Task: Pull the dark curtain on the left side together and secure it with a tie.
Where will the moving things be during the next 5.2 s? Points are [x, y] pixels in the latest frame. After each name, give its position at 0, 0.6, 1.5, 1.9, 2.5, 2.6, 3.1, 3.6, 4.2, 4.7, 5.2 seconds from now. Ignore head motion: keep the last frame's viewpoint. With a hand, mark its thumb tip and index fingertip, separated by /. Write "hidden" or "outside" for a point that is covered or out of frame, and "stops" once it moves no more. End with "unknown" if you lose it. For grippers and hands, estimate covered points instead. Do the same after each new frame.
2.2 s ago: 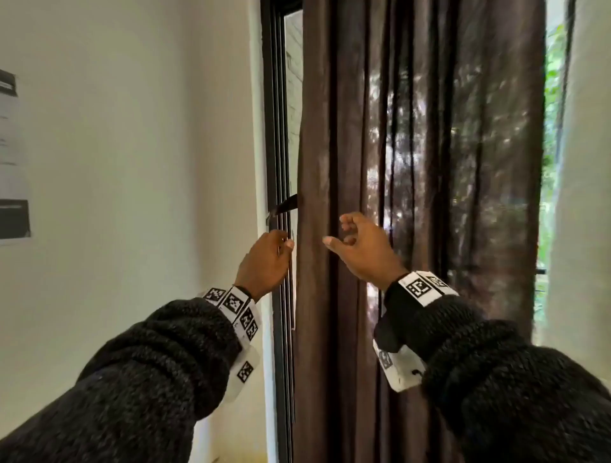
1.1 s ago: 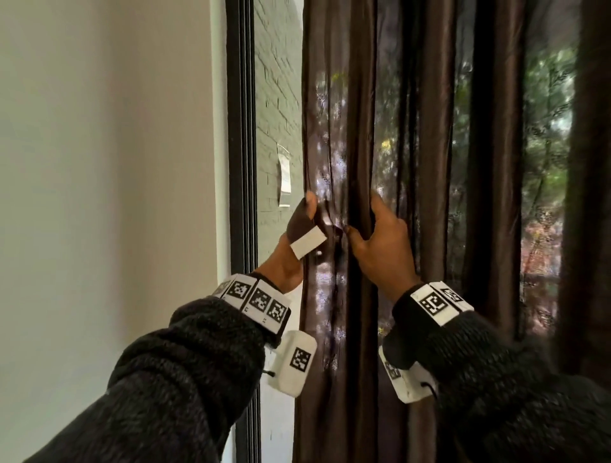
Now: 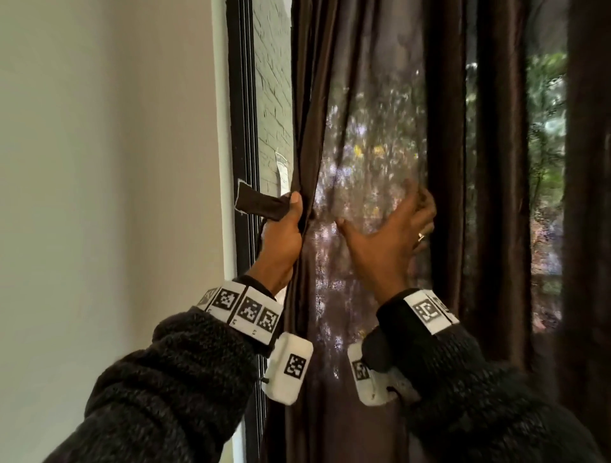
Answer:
dark brown curtain: [439, 220] [445, 225] [452, 244] [449, 245] [445, 244] [448, 245] [452, 248] [460, 239] [480, 243] [465, 227] [421, 230]
dark brown fabric tie: [264, 202] [281, 222] [296, 230] [301, 224] [302, 237] [313, 238] [305, 234] [321, 238] [347, 241] [347, 235] [345, 245]
left hand: [300, 192]/[312, 200] [331, 192]/[346, 199] [354, 195]/[364, 218] [346, 206]/[368, 217] [350, 203]/[365, 211] [357, 204]/[372, 212] [360, 210]/[375, 227] [371, 215]/[383, 232] [408, 211]/[407, 228] [388, 218]/[384, 219] [393, 215]/[393, 226]
right hand: [337, 218]/[402, 182] [333, 241]/[340, 194] [322, 293]/[314, 231] [349, 224]/[391, 206] [369, 235]/[380, 208] [358, 251]/[367, 204] [344, 298]/[332, 238] [390, 234]/[398, 219] [374, 283]/[379, 227] [412, 243]/[481, 221] [413, 266]/[420, 235]

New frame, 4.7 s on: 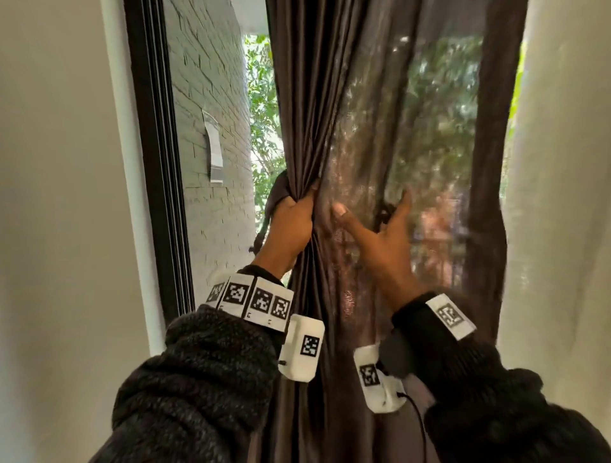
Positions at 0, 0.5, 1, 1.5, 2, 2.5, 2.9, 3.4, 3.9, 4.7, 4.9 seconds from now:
dark brown curtain: [391, 191] [350, 194] [366, 185] [351, 187] [349, 193] [325, 185] [334, 168] [336, 171] [340, 144] [334, 152] [331, 151]
dark brown fabric tie: [275, 199] [272, 210] [279, 197] [281, 195] [288, 195] [286, 191] [289, 206] [282, 190] [340, 176] [342, 186] [339, 187]
left hand: [317, 180]/[314, 182] [321, 176]/[322, 189] [320, 188]/[312, 183] [332, 188]/[332, 189] [342, 173]/[337, 180] [337, 198]/[331, 192] [339, 204]/[348, 184] [279, 200]/[285, 193] [366, 162]/[352, 167] [353, 175]/[353, 172] [353, 175]/[354, 177]
right hand: [339, 205]/[405, 183] [341, 230]/[348, 198] [331, 250]/[345, 195] [331, 256]/[348, 204] [345, 218]/[355, 200] [330, 272]/[323, 218] [302, 198]/[305, 195] [306, 193]/[311, 218] [319, 212]/[319, 204] [338, 226]/[374, 171] [348, 219]/[360, 198]

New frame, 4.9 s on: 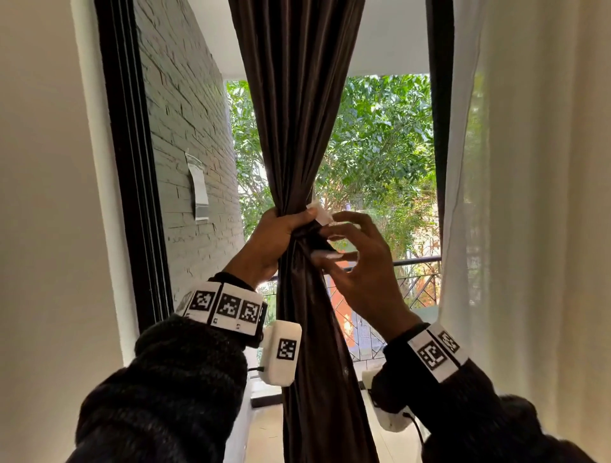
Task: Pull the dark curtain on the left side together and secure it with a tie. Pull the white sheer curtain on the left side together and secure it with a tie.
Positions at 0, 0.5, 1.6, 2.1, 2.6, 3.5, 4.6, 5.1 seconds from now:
dark brown curtain: [292, 194] [291, 202] [291, 219] [307, 215] [535, 459] stops
dark brown fabric tie: [310, 221] [329, 220] [302, 231] [304, 233] [297, 222] [297, 222] hidden hidden
white sheer curtain: [525, 220] [525, 220] [525, 220] [525, 220] [525, 220] [525, 220] outside outside
left hand: [315, 213]/[318, 214] [312, 222]/[312, 216] [274, 191]/[323, 230] [291, 225]/[298, 227] [326, 248]/[309, 240] [459, 344]/[471, 348] outside/[518, 453] outside/[527, 448]
right hand: [312, 256]/[322, 235] [363, 200]/[365, 210] [284, 250]/[288, 230] [291, 244]/[299, 234] [348, 259]/[358, 243] [564, 383]/[546, 336] [561, 462]/[545, 438] outside

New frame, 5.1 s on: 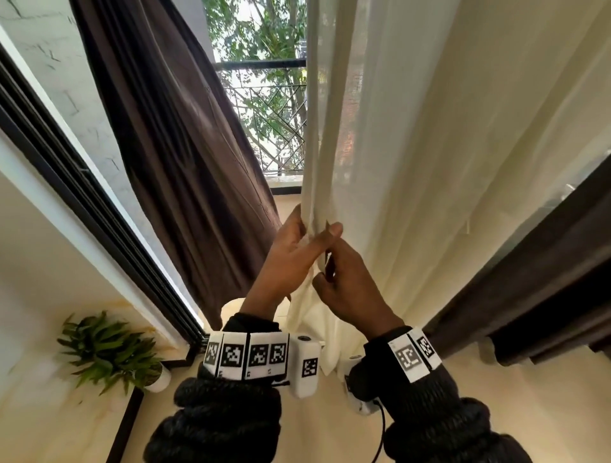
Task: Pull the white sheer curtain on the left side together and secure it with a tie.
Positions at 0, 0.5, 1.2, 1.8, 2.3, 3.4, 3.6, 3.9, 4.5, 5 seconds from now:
white sheer curtain: [368, 181] [356, 165] [335, 160] [353, 169] [334, 170] [348, 177] [340, 171] [344, 178] [373, 183] [357, 171]
left hand: [336, 226]/[330, 211] [308, 219]/[318, 218] [287, 211]/[302, 218] [338, 203]/[333, 204] [301, 210]/[307, 209] [324, 207]/[312, 213] [300, 205]/[302, 207] [316, 208]/[322, 210] [344, 211]/[344, 203] [347, 226]/[342, 209]
right hand: [315, 270]/[308, 234] [328, 229]/[346, 191] [318, 208]/[313, 203] [300, 267]/[293, 232] [333, 229]/[358, 184] [294, 304]/[292, 250] [327, 243]/[361, 191] [319, 243]/[323, 214] [321, 255]/[325, 224] [346, 213]/[400, 177]

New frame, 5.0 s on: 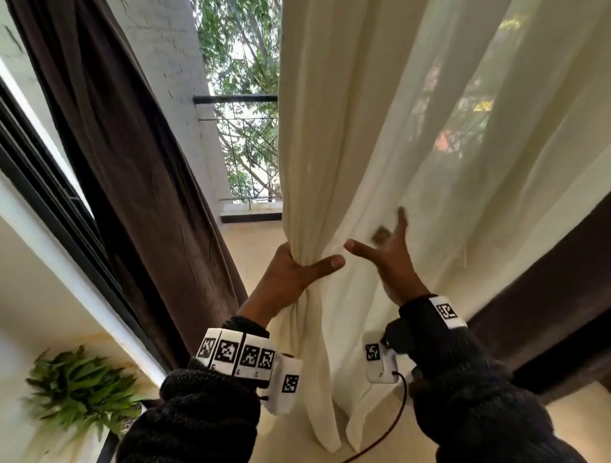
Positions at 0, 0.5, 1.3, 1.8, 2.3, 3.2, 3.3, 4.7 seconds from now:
white sheer curtain: [348, 200] [356, 202] [356, 208] [341, 215] [352, 208] [373, 220] [377, 219] [373, 231]
white fabric tie: hidden hidden hidden hidden hidden hidden [329, 282] [348, 276]
left hand: [342, 256]/[336, 240] [327, 235]/[332, 230] [375, 263]/[348, 248] [338, 246]/[337, 238] [353, 246]/[351, 245] [368, 308]/[359, 251] [349, 299]/[336, 259] [387, 324]/[320, 269]
right hand: [340, 243]/[391, 207] [367, 270]/[371, 255] [325, 312]/[320, 269] [350, 270]/[356, 243] [327, 306]/[329, 257] [334, 253]/[353, 233] [344, 252]/[345, 245] [349, 284]/[361, 237]

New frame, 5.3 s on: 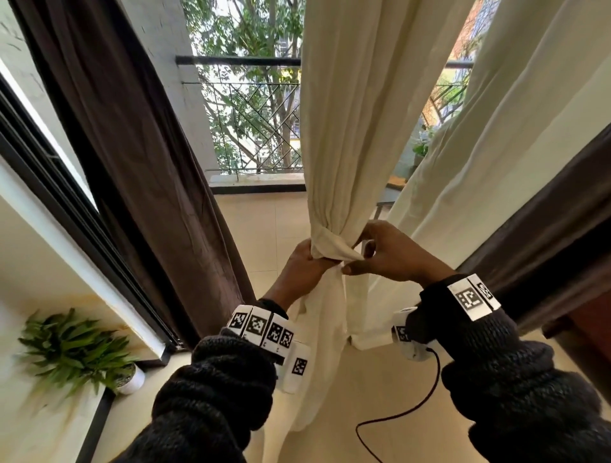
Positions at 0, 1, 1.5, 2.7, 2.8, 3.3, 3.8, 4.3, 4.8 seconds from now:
white sheer curtain: [342, 196] [349, 195] [360, 190] [334, 158] [333, 154] [349, 166] [342, 175] [342, 171] [340, 182]
white fabric tie: [334, 246] [334, 249] [315, 240] [360, 210] [358, 206] [339, 217] [338, 229] [343, 228] [343, 235]
left hand: [341, 255]/[339, 240] [348, 274]/[345, 261] [331, 267]/[300, 208] [356, 193]/[357, 192] [353, 192]/[356, 191] [289, 206]/[293, 200] [326, 235]/[324, 206] [314, 232]/[318, 208] [309, 238]/[347, 241]
right hand: [341, 269]/[339, 244] [336, 241]/[330, 232] [329, 235]/[326, 216] [321, 240]/[353, 221] [324, 235]/[363, 212] [325, 228]/[334, 209] [340, 237]/[330, 212] [352, 221]/[338, 205] [346, 230]/[331, 214]

